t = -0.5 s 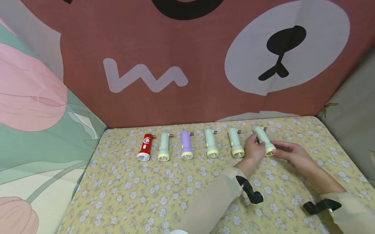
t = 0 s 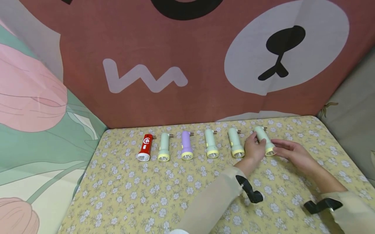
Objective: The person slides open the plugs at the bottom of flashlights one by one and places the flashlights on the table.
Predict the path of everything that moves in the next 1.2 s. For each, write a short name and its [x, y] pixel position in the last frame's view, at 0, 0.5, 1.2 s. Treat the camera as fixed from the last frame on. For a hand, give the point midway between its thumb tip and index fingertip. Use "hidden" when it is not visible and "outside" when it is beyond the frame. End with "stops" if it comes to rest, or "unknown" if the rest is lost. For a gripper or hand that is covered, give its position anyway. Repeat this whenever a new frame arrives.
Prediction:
left hand: [263, 135] [263, 135] [267, 123]
right hand: [276, 144] [276, 144] [283, 134]

